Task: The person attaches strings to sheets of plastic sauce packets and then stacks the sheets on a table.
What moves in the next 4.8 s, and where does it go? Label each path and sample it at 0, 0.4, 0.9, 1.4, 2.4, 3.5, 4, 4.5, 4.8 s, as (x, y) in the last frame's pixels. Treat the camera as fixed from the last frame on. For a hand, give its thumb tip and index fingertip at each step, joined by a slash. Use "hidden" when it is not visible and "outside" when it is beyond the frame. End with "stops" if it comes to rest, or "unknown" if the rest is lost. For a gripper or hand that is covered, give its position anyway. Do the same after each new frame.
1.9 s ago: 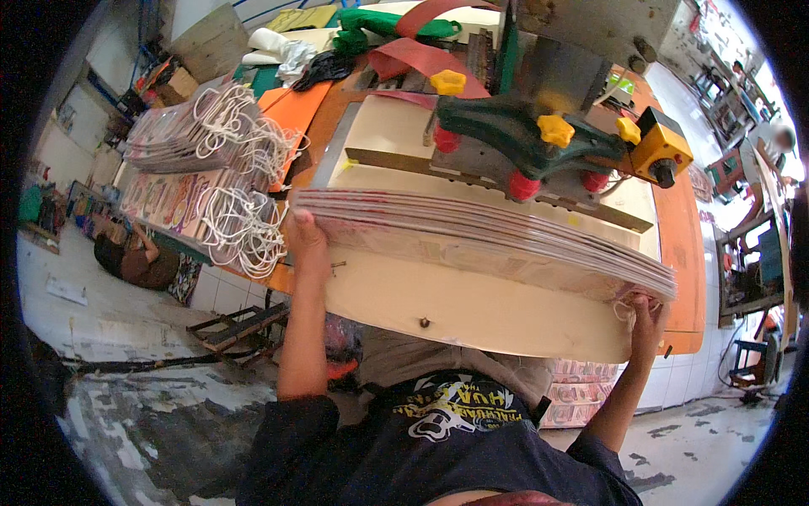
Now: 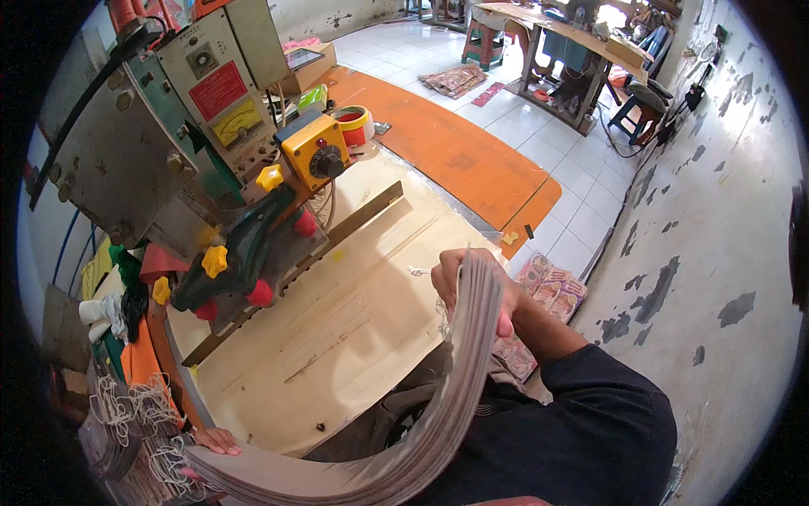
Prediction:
stack of printed sauce packet sheets: (415, 462) (335, 326) (338, 325) (376, 321) (470, 289) (589, 259) (537, 305) (542, 279) (532, 299)
left hand: (176, 466)/(199, 429) (169, 464)/(177, 427) (200, 443)/(205, 422) (228, 434)/(239, 425) (338, 403)/(355, 385) (507, 379)/(511, 353) (444, 385)/(448, 369) (437, 379)/(443, 368) (437, 380)/(441, 369)
right hand: (509, 331)/(462, 291) (442, 254)/(427, 214) (442, 267)/(428, 222) (470, 208)/(470, 222) (487, 311)/(464, 334) (610, 259)/(592, 257) (543, 307)/(531, 315) (545, 285)/(532, 292) (539, 317)/(533, 332)

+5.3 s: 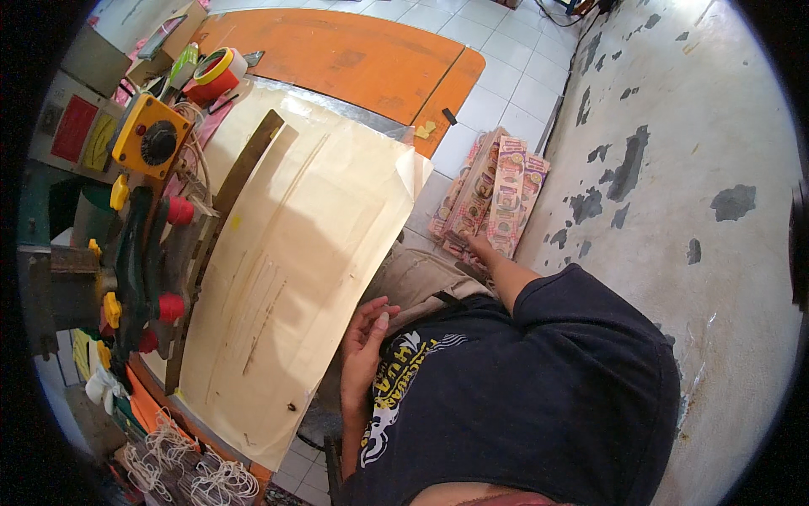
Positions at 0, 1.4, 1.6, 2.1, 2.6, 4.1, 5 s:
single printed sauce packet sheet with string: hidden outside outside outside outside (247, 354) (205, 383)
left hand: (386, 317)/(388, 301) (319, 438)/(316, 425) (246, 489)/(242, 480) outside outside outside (209, 463)/(201, 445)
right hand: (462, 229)/(467, 237) (364, 191)/(367, 186) (362, 191)/(366, 184) (370, 220)/(372, 203) (390, 276)/(381, 253) (327, 171)/(312, 160) (302, 108)/(294, 131)

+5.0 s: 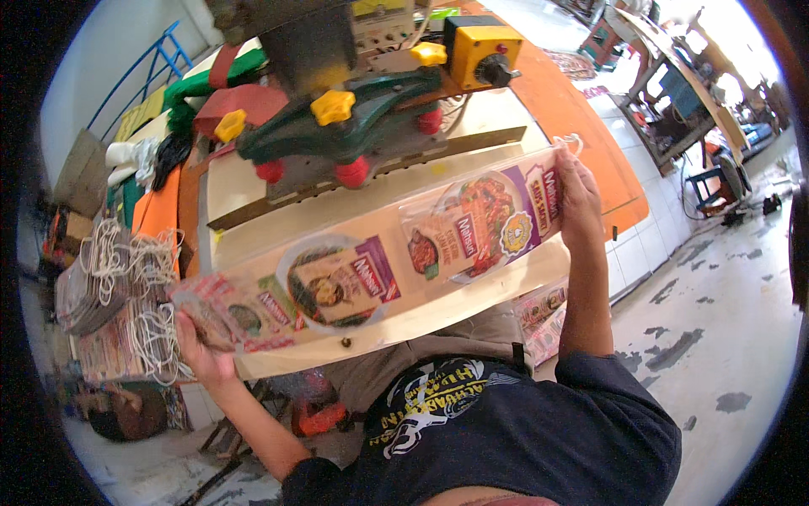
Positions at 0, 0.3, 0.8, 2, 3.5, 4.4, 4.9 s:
single printed sauce packet sheet with string: (392, 259) (421, 298) (399, 219) (426, 267) (404, 228) (387, 298) (392, 248)
left hand: (180, 316)/(186, 294) (195, 320)/(201, 301) (186, 306)/(189, 293) (159, 324)/(189, 323) (183, 303)/(203, 283) (197, 298)/(216, 298) (233, 283)/(231, 275)
right hand: (563, 152)/(540, 158) (553, 152)/(528, 164) (562, 157)/(539, 154) (586, 188)/(551, 203) (558, 177)/(538, 191) (543, 181)/(525, 191) (561, 184)/(555, 172)

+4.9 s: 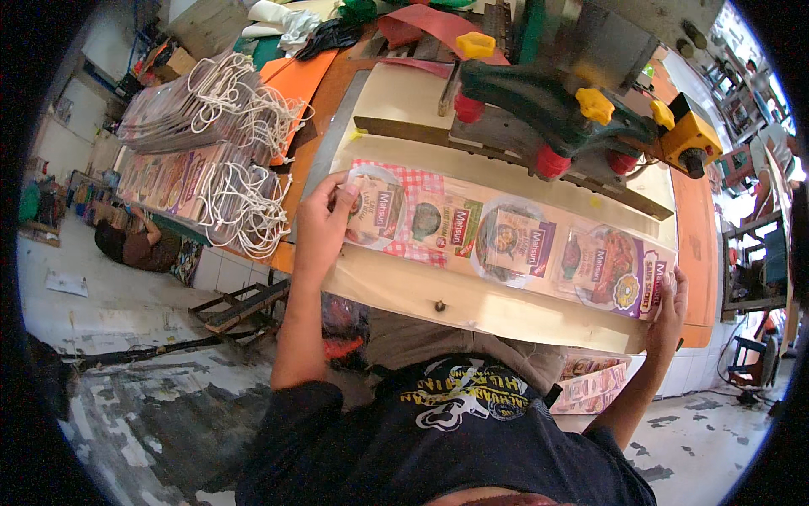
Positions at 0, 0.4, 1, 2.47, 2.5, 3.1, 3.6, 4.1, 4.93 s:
single printed sauce packet sheet with string: (537, 247) (524, 224) (531, 207) stops
left hand: (353, 184)/(353, 176) (363, 165)/(364, 152) (372, 156)/(371, 140) (354, 155)/(362, 138) (353, 157)/(360, 139) (359, 161)/(365, 145) (356, 157)/(360, 141) stops
right hand: (670, 278)/(670, 264) (657, 261)/(659, 241) (650, 244)/(649, 230) (645, 239)/(645, 229) stops

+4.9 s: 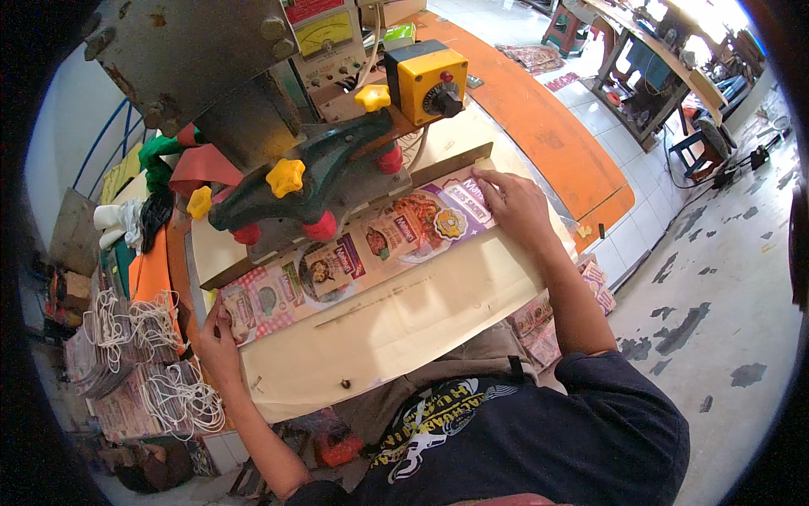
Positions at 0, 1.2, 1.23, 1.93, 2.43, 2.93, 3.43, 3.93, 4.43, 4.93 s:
left hand: (221, 312)/(217, 297) (246, 343)/(226, 324) stops
right hand: (483, 184)/(480, 176) (487, 237)/(483, 183) (488, 238)/(483, 182) (493, 233)/(486, 182) (492, 231)/(487, 181) (485, 234)/(485, 183) stops

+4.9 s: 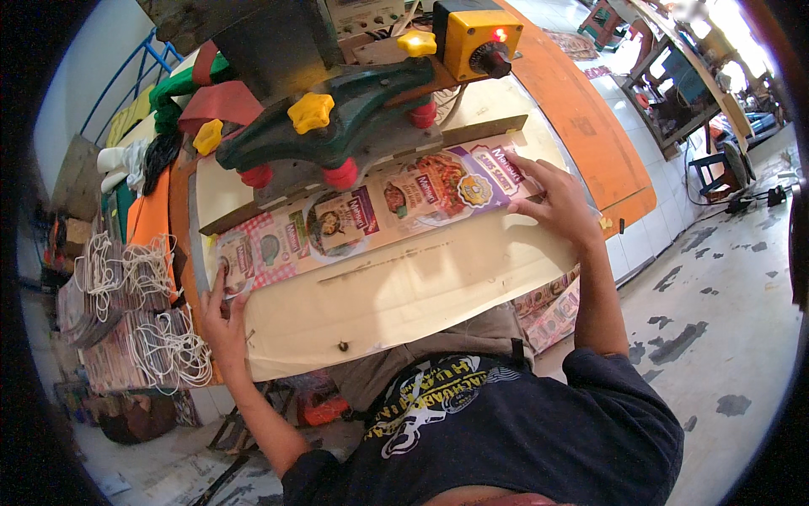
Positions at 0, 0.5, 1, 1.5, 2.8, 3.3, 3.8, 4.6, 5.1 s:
single printed sauce packet sheet with string: (372, 211) (370, 212) (372, 211) (370, 216) (458, 268) (479, 257) (472, 260) (394, 254) (386, 251)
left hand: (244, 291)/(223, 267) (226, 271)/(222, 255) (223, 272)/(203, 254) (227, 278)/(205, 259) (333, 312)/(338, 277) (345, 314)/(348, 282) (346, 324)/(353, 301) (199, 355)/(189, 336) (183, 351)/(170, 329)
right hand: (507, 207)/(513, 154) (508, 170)/(511, 150) (514, 164)/(519, 140) (530, 161)/(534, 130) (351, 254)/(315, 230) (323, 272)/(307, 258) (334, 179)/(333, 166) (684, 77)/(690, 79) (593, 81)/(580, 84)

